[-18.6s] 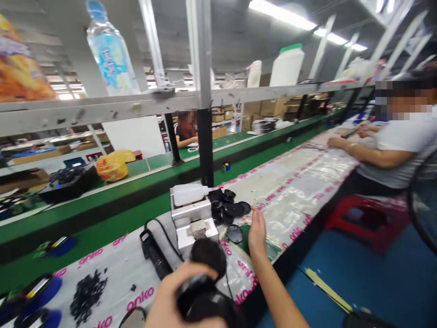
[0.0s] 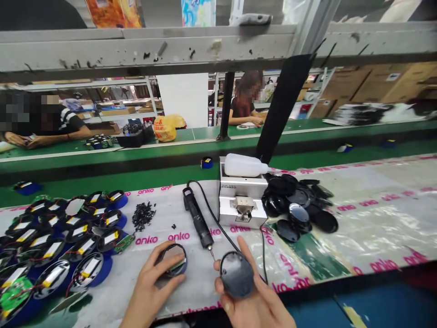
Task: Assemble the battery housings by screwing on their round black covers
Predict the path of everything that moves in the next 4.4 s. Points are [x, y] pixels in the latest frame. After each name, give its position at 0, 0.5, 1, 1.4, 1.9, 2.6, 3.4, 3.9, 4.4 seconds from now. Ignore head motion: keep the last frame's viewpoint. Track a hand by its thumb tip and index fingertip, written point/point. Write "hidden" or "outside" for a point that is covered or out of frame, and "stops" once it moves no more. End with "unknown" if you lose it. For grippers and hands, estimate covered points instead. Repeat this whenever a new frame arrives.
round blue battery housing: [173, 261] [172, 265] [176, 267] [170, 266] [176, 269] [172, 274] [168, 267] [179, 261] [188, 255]
round black cover: [236, 274] [200, 289] [189, 259] [186, 260] [172, 262] [172, 265] [169, 263] [180, 257] [190, 251]
black electric screwdriver: [198, 219] [198, 219] [198, 219] [198, 219] [198, 219] [198, 219] [198, 219] [195, 210] [301, 216]
left hand: [179, 271]/[181, 256] [176, 274]/[183, 258] [177, 276]/[180, 260] [171, 271]/[177, 256] [174, 282]/[176, 262] [171, 284]/[172, 246] [163, 288]/[166, 244] unknown
right hand: [255, 269]/[234, 241] [192, 308]/[199, 264] [186, 276]/[187, 242] [186, 281]/[182, 244] [175, 280]/[169, 245] [173, 278]/[162, 247] [169, 274]/[162, 250] [195, 221]/[200, 206] [320, 210]/[287, 179]

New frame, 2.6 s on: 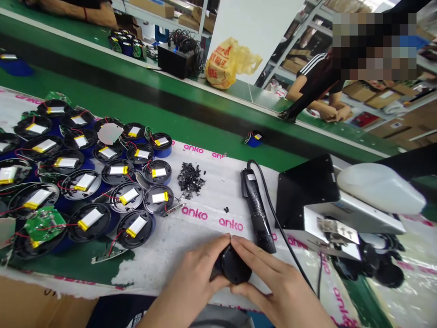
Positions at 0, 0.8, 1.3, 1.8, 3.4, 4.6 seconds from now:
round blue battery housing: [224, 262] [226, 259] [236, 255] [245, 251] [264, 245] [266, 239]
round black cover: [236, 263] [235, 261] [246, 257] [256, 254] [276, 246] [280, 245]
black electric screwdriver: [257, 210] [257, 210] [255, 199] hidden [426, 305] outside
left hand: [223, 274]/[234, 238] [224, 283]/[232, 236] unknown
right hand: [236, 277]/[230, 240] [232, 272]/[225, 240] [261, 217]/[267, 200] unknown

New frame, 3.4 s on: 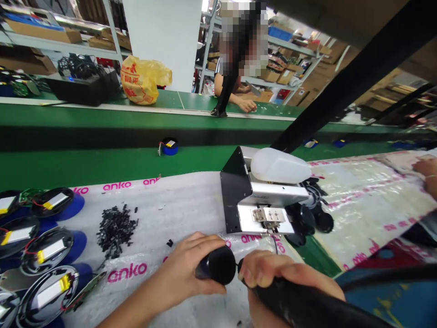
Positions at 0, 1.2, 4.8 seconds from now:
round blue battery housing: [214, 266] [208, 265] [85, 154]
black electric screwdriver: [307, 305] [287, 270] hidden
left hand: [228, 300]/[229, 246] [227, 303]/[228, 255] [133, 149]/[130, 135]
right hand: [313, 293]/[289, 276] [318, 316]/[233, 237] unknown

